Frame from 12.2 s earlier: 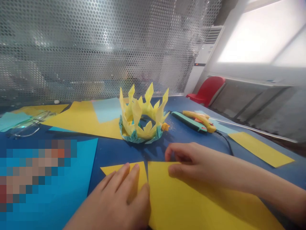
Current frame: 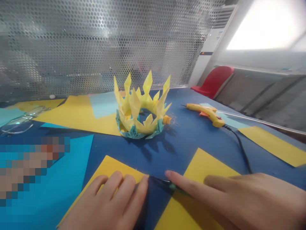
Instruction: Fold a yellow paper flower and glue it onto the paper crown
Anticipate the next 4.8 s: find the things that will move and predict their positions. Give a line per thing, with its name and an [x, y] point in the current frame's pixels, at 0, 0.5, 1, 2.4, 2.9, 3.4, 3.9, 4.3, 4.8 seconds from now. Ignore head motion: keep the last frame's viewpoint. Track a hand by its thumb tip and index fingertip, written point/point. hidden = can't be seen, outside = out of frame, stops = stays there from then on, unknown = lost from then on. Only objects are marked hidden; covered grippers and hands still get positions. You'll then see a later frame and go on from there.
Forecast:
small folded yellow paper: hidden hidden [108, 178] [128, 191] [135, 194] [138, 195] [126, 213] [122, 221] [111, 213]
green and black utility knife: hidden [199, 153] [192, 118] [199, 118] stops

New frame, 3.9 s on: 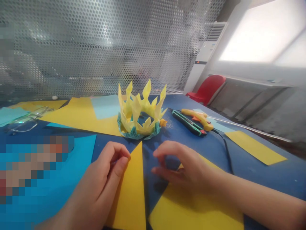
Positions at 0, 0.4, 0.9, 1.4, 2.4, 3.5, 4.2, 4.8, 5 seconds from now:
small folded yellow paper: [131, 192] [127, 198] [120, 189] [132, 178] [142, 164] [143, 160] [142, 163] [143, 160] [145, 159]
left hand: [128, 154]/[130, 163] [134, 159]/[134, 167] [133, 151]/[142, 165] [123, 143]/[128, 140] [126, 144]/[128, 139] [146, 181]/[125, 183] [132, 162]/[140, 147] [137, 160]/[134, 178] [137, 160]/[132, 180]
right hand: [153, 168]/[153, 161] [152, 204]/[141, 214] [142, 166]/[137, 167] [157, 167]/[151, 177] [155, 166]/[164, 166] [152, 160]/[169, 169] [148, 161]/[152, 168] [151, 153]/[156, 165] [152, 152]/[156, 164]

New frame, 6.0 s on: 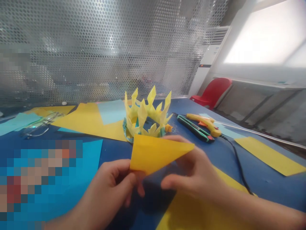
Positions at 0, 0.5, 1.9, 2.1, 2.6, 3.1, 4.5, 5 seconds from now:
small folded yellow paper: [153, 153] [162, 158] [149, 179] [147, 178] [146, 180] [145, 182] [147, 185] [144, 181]
left hand: [143, 176]/[146, 190] [146, 182]/[153, 192] [150, 175]/[150, 192] [165, 206]/[172, 189] [155, 218]/[163, 207] [165, 216]/[165, 188] [162, 184]/[159, 193] [160, 200]/[157, 194]
right hand: [155, 180]/[155, 152] [150, 179]/[155, 185] [147, 215]/[143, 203] [146, 215]/[142, 206] [155, 187]/[168, 187] [161, 161]/[174, 168] [174, 132]/[173, 147] [167, 154]/[175, 166]

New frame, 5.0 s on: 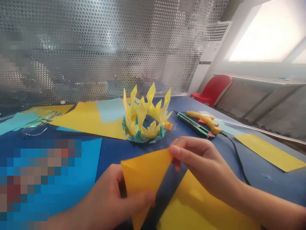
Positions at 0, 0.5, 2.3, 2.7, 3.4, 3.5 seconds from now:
small folded yellow paper: [143, 179] [146, 155] [162, 199] [157, 196] [162, 198] [160, 197]
left hand: [160, 198]/[157, 192] [147, 171]/[143, 173] [151, 198]/[151, 202] [146, 189]/[147, 203] unknown
right hand: [166, 151]/[175, 164] [157, 167]/[159, 156] [170, 215]/[166, 210] [167, 218]/[169, 210] [167, 211]/[167, 211] [165, 210]/[165, 207]

